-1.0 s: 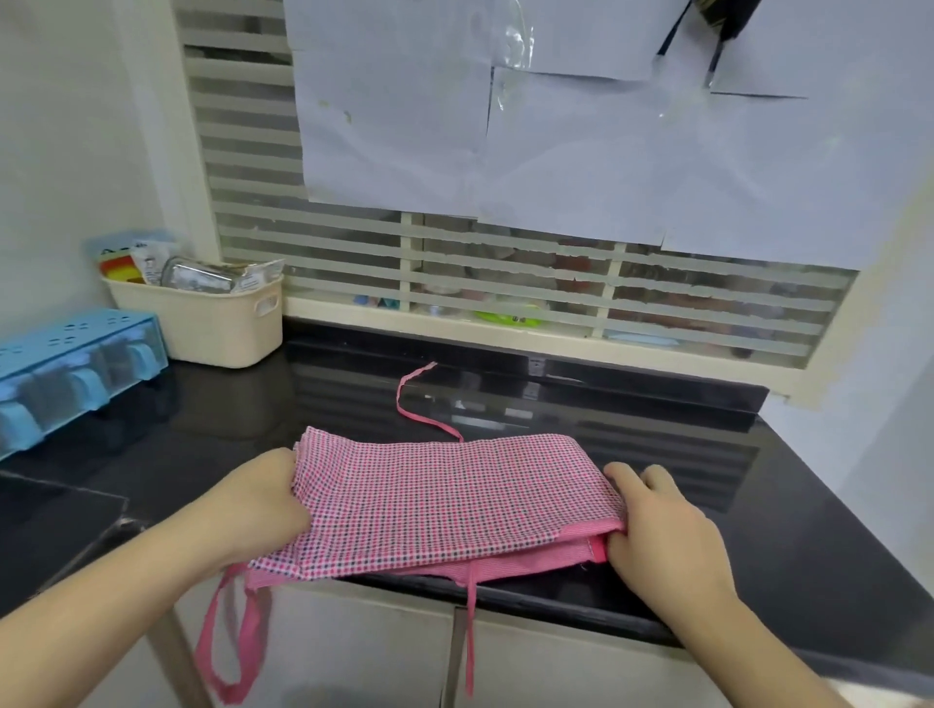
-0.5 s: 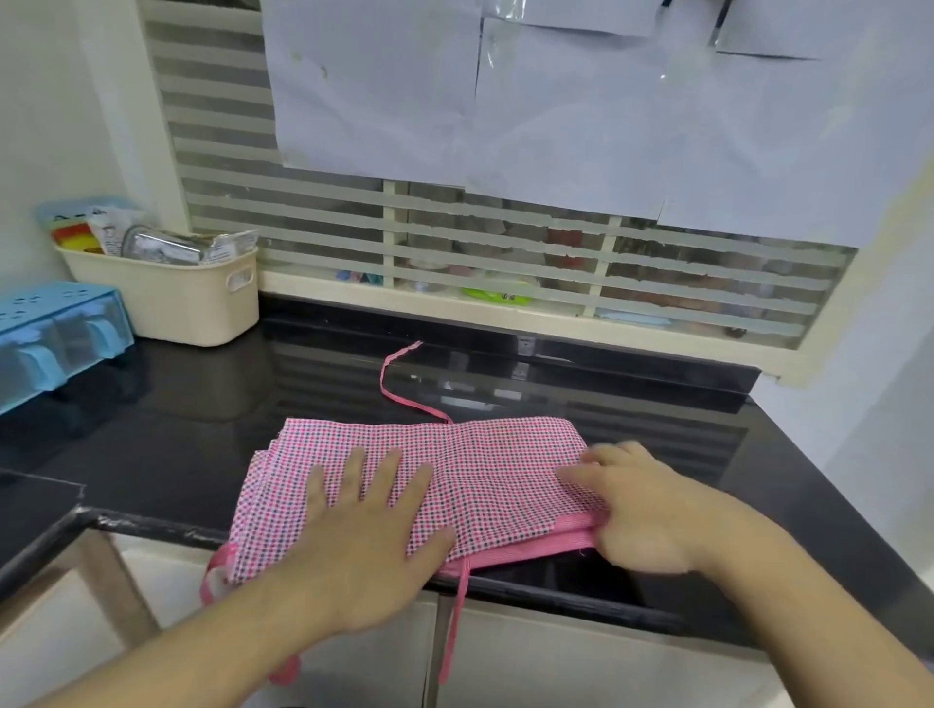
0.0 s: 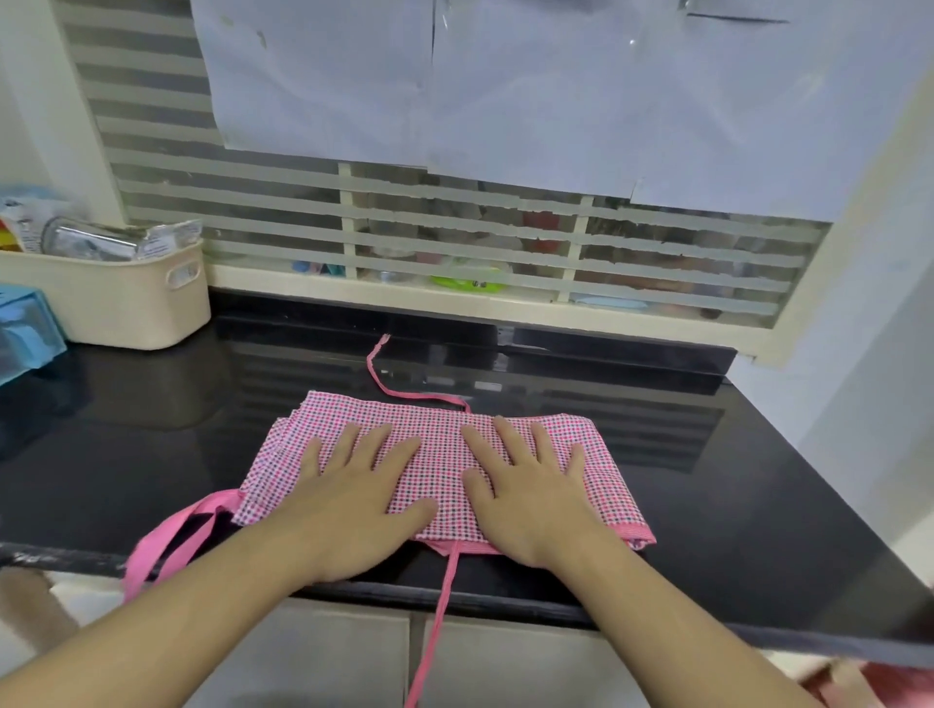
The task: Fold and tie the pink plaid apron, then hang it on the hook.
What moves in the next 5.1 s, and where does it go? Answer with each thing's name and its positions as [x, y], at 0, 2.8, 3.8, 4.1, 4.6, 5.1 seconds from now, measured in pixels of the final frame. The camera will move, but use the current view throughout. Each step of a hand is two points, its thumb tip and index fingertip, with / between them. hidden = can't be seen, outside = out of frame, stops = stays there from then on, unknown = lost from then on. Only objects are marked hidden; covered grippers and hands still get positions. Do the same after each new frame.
pink plaid apron: [441, 474] [451, 489] [444, 489] [445, 488] [505, 482] [481, 498]
left hand: [433, 494]/[419, 427] [396, 425]/[437, 451] [472, 516]/[449, 445] [480, 537]/[447, 456] [534, 530]/[497, 452] [490, 487]/[470, 465]
right hand: [469, 465]/[469, 417] [558, 523]/[533, 457] [478, 475]/[478, 428] [501, 479]/[515, 470] [555, 522]/[565, 520] [501, 527]/[484, 478]

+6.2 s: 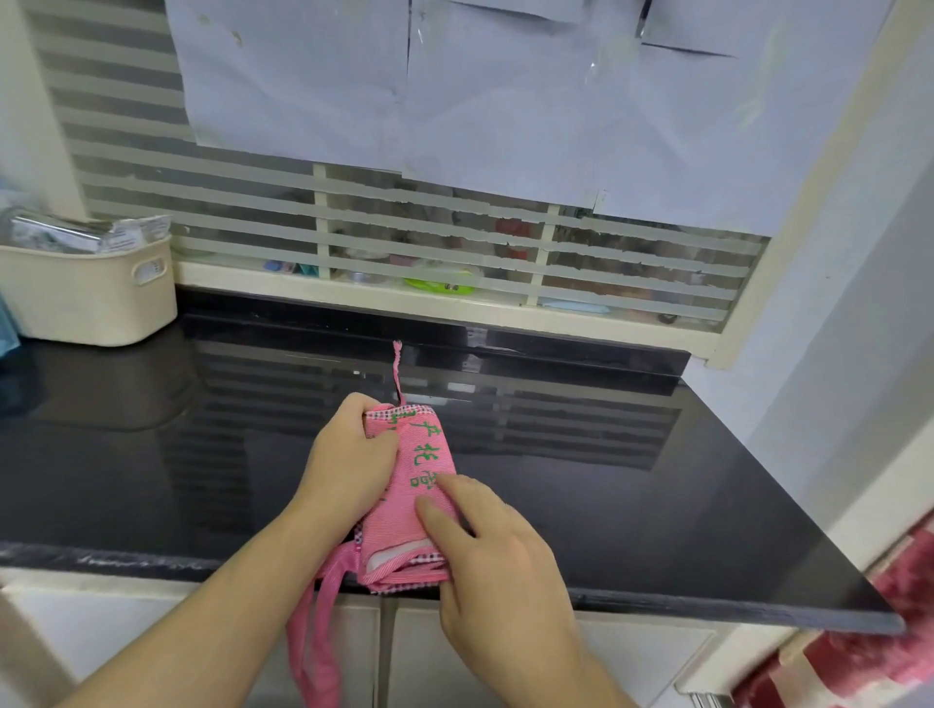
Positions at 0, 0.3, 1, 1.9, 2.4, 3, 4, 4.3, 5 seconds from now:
pink plaid apron: [404, 493] [402, 495] [426, 510] [431, 556] [443, 554] [432, 500] [458, 502] [479, 483] [508, 560]
left hand: [386, 433]/[395, 422] [368, 449]/[373, 394] [429, 505]/[440, 446] outside/[424, 552] [377, 630]/[424, 558] [405, 482]/[378, 529] [442, 479]/[400, 493] [492, 474]/[500, 463] [491, 528]/[513, 513]
right hand: [460, 585]/[420, 519] [438, 591]/[396, 520] [512, 612]/[465, 530] [505, 608]/[446, 553] [506, 575]/[467, 571] [469, 493]/[477, 523] [480, 479]/[499, 502] [501, 477]/[507, 455] [580, 530]/[558, 550]

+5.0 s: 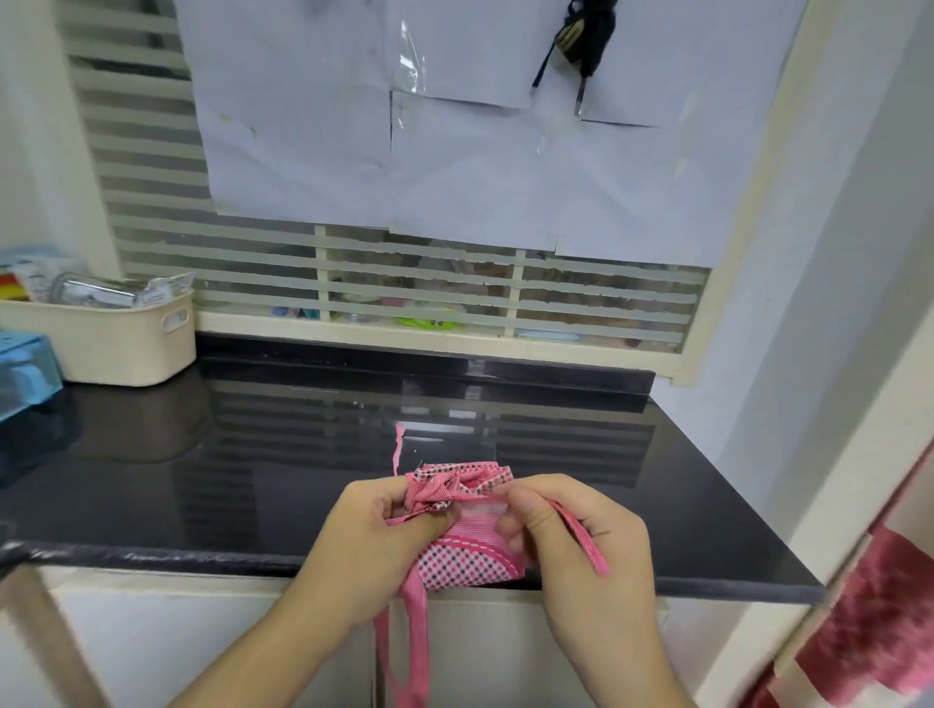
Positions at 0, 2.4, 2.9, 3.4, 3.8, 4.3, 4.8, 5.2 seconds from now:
pink plaid apron: [464, 526] outside outside outside outside outside outside [516, 672]
left hand: [455, 508]/[471, 495] outside outside outside outside unknown
right hand: [516, 498]/[494, 508] outside outside unknown

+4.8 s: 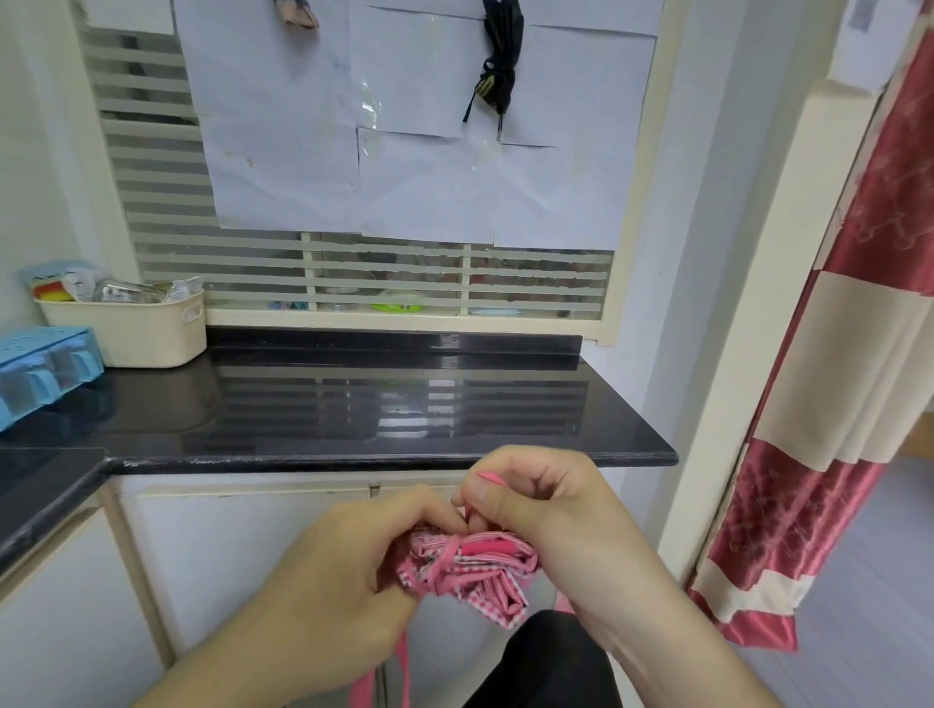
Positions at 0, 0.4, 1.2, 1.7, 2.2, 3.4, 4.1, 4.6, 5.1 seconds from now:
pink plaid apron: [467, 569] [437, 406] [395, 415] [403, 423] [400, 423] [404, 434] stops
left hand: [433, 560]/[474, 538] [400, 393]/[412, 382] [398, 386]/[390, 380] [396, 405]/[394, 409] [396, 383]/[400, 397] [414, 399]/[421, 410] [410, 393]/[417, 396] stops
right hand: [469, 483]/[463, 504] [445, 347]/[430, 357] [406, 394]/[398, 401] [455, 397]/[442, 386] [420, 395]/[411, 399] [410, 382]/[408, 394] [409, 412]/[415, 411] [415, 401]/[408, 402] [414, 403]/[407, 394]

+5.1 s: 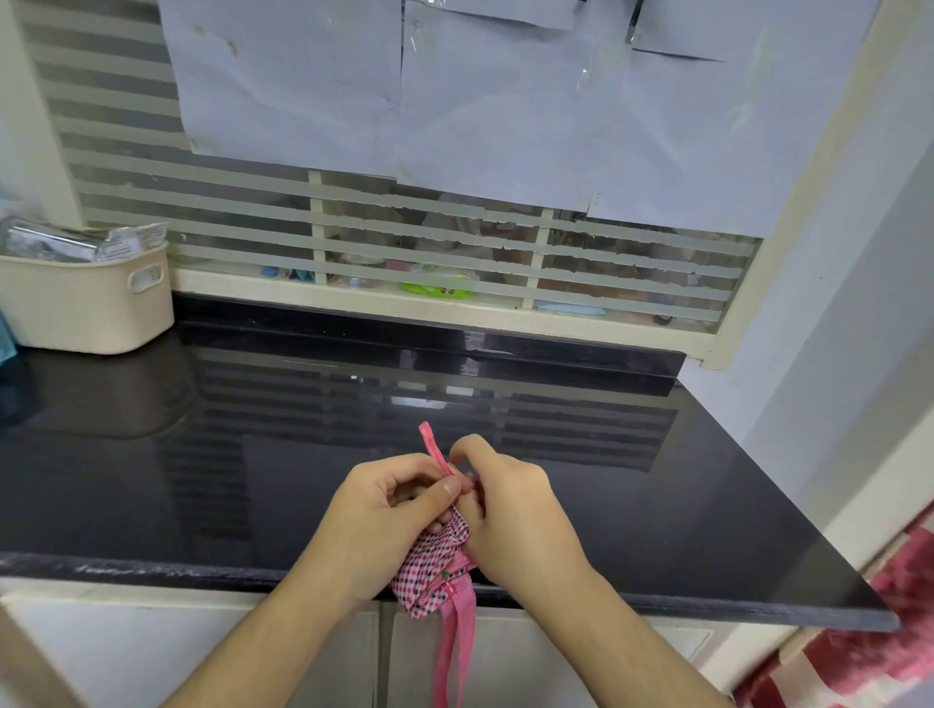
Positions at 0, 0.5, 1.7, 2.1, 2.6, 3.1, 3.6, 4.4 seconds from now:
pink plaid apron: [435, 555] [438, 552] [442, 550] [444, 551] [440, 528] [449, 497] [446, 501] [466, 546]
left hand: [454, 484]/[471, 487] [448, 475]/[462, 475] [451, 476]/[462, 488] [450, 477]/[460, 489] [433, 464]/[451, 468] [408, 459]/[425, 459] [385, 445]/[404, 457] [470, 471]/[470, 495]
right hand: [464, 484]/[453, 470] [465, 485]/[476, 498] [476, 490]/[471, 497] [480, 454]/[474, 463] [518, 477]/[510, 491] [532, 480]/[546, 467] [543, 455]/[565, 462] [481, 459]/[454, 464]

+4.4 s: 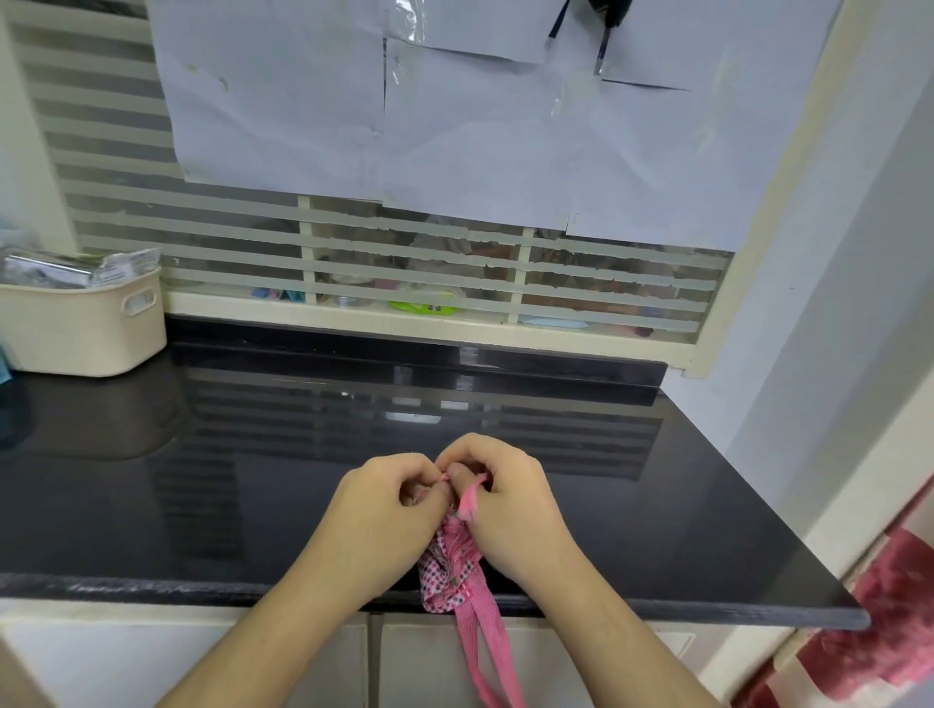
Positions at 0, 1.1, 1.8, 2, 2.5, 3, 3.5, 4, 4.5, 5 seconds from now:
pink plaid apron: [448, 555] [443, 546] [449, 535] [444, 541] [452, 550] [455, 556] [451, 553] [450, 553] [458, 554] [464, 561]
left hand: [451, 482]/[452, 505] [447, 487]/[451, 465] [412, 486]/[438, 493] [407, 487]/[430, 495] [465, 472]/[475, 497] [478, 494]/[492, 512] [463, 475]/[479, 508] [462, 490]/[473, 493] [463, 504]/[475, 504] [473, 496]/[466, 501]
right hand: [463, 471]/[436, 476] [454, 489]/[448, 511] [480, 514]/[474, 503] [474, 518]/[472, 508] [473, 463]/[503, 507] [475, 457]/[471, 483] [475, 497]/[471, 487] [489, 488]/[483, 492] [489, 500]/[469, 494] [490, 492]/[466, 497]

